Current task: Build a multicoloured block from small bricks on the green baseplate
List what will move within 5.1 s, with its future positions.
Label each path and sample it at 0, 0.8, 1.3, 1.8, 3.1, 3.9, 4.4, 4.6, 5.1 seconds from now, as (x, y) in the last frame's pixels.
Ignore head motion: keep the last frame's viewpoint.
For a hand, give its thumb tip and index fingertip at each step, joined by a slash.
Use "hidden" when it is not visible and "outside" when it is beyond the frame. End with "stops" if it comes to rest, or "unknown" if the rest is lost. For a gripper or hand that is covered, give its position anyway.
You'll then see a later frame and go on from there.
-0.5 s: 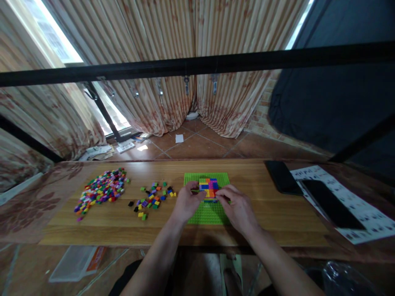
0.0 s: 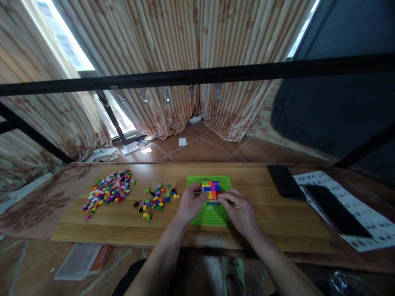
left hand: (207, 191)/(204, 186) (203, 187)/(202, 182) (169, 184)/(165, 178) (147, 209)/(151, 202) (205, 184)/(207, 183) (198, 189)/(205, 187) (198, 191)/(207, 190) (198, 193)/(206, 190) (201, 202)/(206, 190)
right hand: (221, 196)/(217, 197) (217, 188)/(219, 181) (199, 198)/(205, 178) (180, 209)/(177, 194) (207, 190)/(205, 183) (204, 188)/(199, 185) stops

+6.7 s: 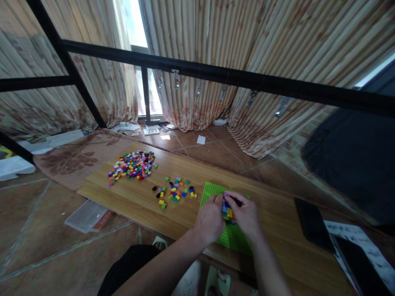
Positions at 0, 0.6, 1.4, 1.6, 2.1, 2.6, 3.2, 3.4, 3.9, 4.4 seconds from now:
blue brick: hidden hidden hidden hidden hidden hidden (218, 196) (220, 196) (245, 192) (232, 195)
left hand: (219, 213)/(225, 196) (220, 215)/(227, 197) (219, 213)/(225, 198) (203, 197)/(211, 191) (187, 192)/(192, 190) (189, 194)/(192, 196) (219, 200)/(219, 199) (226, 203)/(226, 205) (221, 195)/(220, 196) (223, 201)/(225, 194)
right hand: (227, 197)/(224, 194) (226, 197)/(224, 194) (227, 197)/(225, 192) (243, 193)/(242, 187) (245, 193)/(241, 192) (244, 193)/(240, 192) (221, 202)/(218, 194) (222, 203)/(218, 196) (245, 195)/(242, 190) (235, 196)/(231, 194)

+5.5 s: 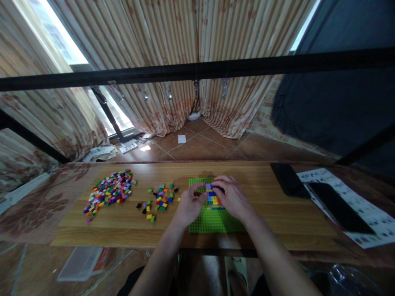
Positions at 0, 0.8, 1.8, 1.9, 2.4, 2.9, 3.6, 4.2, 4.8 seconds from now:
left hand: (207, 194)/(207, 186) (208, 194)/(208, 184) (209, 195)/(215, 184) (208, 195)/(214, 184) (208, 198)/(213, 186) (207, 193)/(210, 181) (209, 188)/(208, 178) (209, 187)/(207, 179) (166, 201)/(168, 199)
right hand: (215, 187)/(210, 187) (216, 185)/(210, 186) (217, 185)/(208, 177) (216, 183)/(209, 176) (215, 183)/(211, 176) (215, 184)/(211, 175) (212, 184)/(210, 179) (214, 182)/(213, 177) (225, 175)/(225, 173)

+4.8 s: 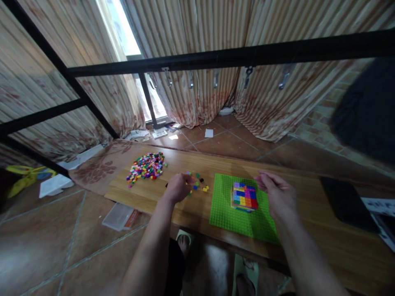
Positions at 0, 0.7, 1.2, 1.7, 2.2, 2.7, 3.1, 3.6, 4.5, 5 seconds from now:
blue-violet brick: hidden (225, 180) (241, 187) (249, 185) (242, 185) stops
left hand: (191, 186)/(193, 185) (225, 182)/(227, 181) (242, 189)/(241, 177) (229, 177)/(229, 175) (237, 183)/(242, 178) (237, 182)/(242, 178) (239, 183)/(243, 177) stops
right hand: (261, 174)/(260, 173) (250, 179)/(247, 174) (240, 190)/(237, 187) (252, 187)/(249, 185) (245, 187)/(241, 186) (246, 186)/(243, 185) (246, 185)/(242, 187) (245, 185)/(243, 187) (246, 184)/(245, 186) (258, 179)/(258, 181)

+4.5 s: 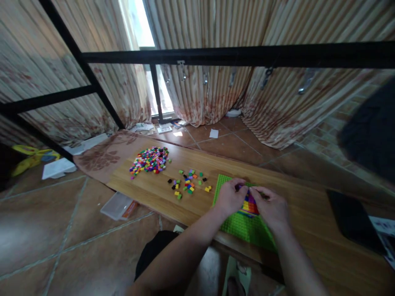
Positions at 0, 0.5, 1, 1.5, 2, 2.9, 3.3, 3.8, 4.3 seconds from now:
black brick: (204, 179) (204, 179) (204, 179) (204, 179) (204, 179) (203, 179) (202, 173) (275, 184) (253, 189)
right hand: (251, 188)/(249, 190) (264, 185)/(263, 186) (205, 201)/(201, 201) (178, 202)/(175, 202) (189, 192)/(186, 192) (204, 181)/(199, 180) (207, 177)/(202, 176) (273, 186)/(274, 181) (256, 191)/(251, 186)

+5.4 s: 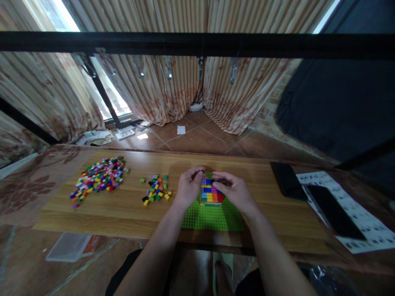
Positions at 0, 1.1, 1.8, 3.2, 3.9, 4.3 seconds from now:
left hand: (203, 173)/(207, 170) (203, 173)/(206, 170) (213, 178)/(213, 171) (216, 181)/(215, 175) (198, 165)/(200, 165) (165, 160)/(169, 161)
right hand: (214, 183)/(212, 174) (217, 176)/(215, 173) (212, 180)/(208, 174) (217, 183)/(214, 178) (234, 168)/(234, 168) (227, 171)/(225, 170)

